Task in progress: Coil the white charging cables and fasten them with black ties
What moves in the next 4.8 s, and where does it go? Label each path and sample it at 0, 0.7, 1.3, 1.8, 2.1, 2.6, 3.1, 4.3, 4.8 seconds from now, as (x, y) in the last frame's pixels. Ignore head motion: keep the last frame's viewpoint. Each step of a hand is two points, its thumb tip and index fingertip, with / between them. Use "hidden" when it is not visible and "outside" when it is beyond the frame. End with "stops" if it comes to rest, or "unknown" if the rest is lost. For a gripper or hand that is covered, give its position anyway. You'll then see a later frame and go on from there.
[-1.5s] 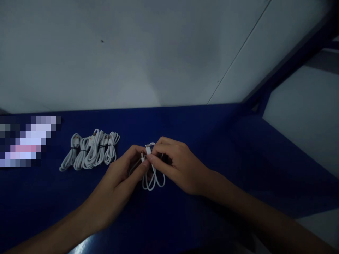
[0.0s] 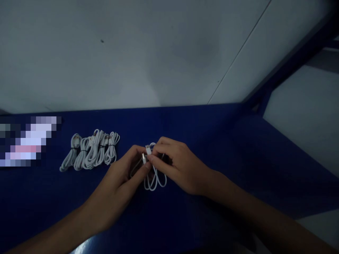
white charging cable: (152, 168) (153, 168) (154, 168) (154, 168) (155, 164) (158, 162) (157, 163) (158, 165) (158, 165)
left hand: (156, 162)/(157, 160) (158, 163)/(159, 160) (157, 165)/(160, 159) (157, 163)/(160, 159) (154, 157)/(160, 153) (153, 159)/(156, 152) (152, 156)/(155, 168) (164, 181)/(166, 169) (160, 171)/(164, 171)
right hand: (149, 157)/(158, 170) (149, 158)/(158, 170) (149, 157)/(157, 170) (149, 157)/(159, 170) (152, 152)/(161, 167) (157, 142)/(158, 156) (154, 145)/(155, 156) (152, 147)/(153, 155) (152, 147)/(153, 156)

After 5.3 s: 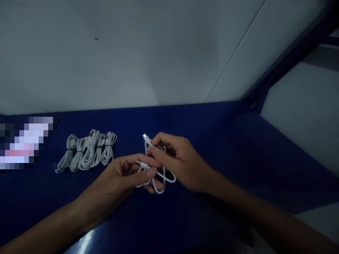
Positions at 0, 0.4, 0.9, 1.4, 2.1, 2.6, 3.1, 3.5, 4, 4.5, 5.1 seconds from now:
white charging cable: (155, 167) (154, 169) (155, 172) stops
left hand: (158, 169)/(162, 170) (161, 172)/(164, 173) (166, 178)/(168, 175) (164, 173)/(167, 176) (164, 173)/(166, 177) (164, 172)/(171, 177) (162, 171)/(171, 175) (153, 157)/(170, 178) (157, 163)/(170, 176) (162, 176)/(170, 178) (162, 173)/(170, 176)
right hand: (150, 150)/(152, 159) (150, 152)/(153, 163) (148, 154)/(155, 165) (148, 155)/(155, 166) stops

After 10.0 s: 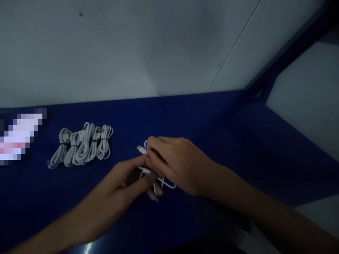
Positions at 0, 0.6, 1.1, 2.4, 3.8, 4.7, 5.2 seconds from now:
white charging cable: (154, 172) (154, 172) (154, 166) (144, 150) (139, 152) (142, 162) (142, 161)
left hand: (162, 171)/(172, 173) (161, 172)/(171, 176) (165, 176)/(168, 167) (141, 148)/(144, 153) (142, 149)/(144, 140) (141, 152)/(139, 174) (139, 150)/(142, 168)
right hand: (148, 153)/(156, 163) (148, 153)/(155, 164) (145, 144)/(150, 157) (153, 127)/(158, 148) (140, 143)/(149, 162) (137, 148)/(153, 163) (138, 147)/(145, 165)

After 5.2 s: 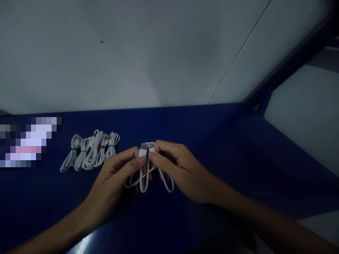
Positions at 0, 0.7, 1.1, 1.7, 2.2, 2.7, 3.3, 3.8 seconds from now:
left hand: (146, 156)/(148, 173) (147, 159)/(150, 171) (146, 158)/(152, 166) (146, 159)/(149, 169) (148, 161)/(150, 170) (148, 161)/(150, 170) (147, 162)/(149, 171) (149, 162)/(153, 167)
right hand: (146, 153)/(151, 171) (149, 153)/(153, 169) (149, 152)/(155, 169) (149, 156)/(154, 172) (148, 157)/(155, 172) (148, 158)/(154, 172) stops

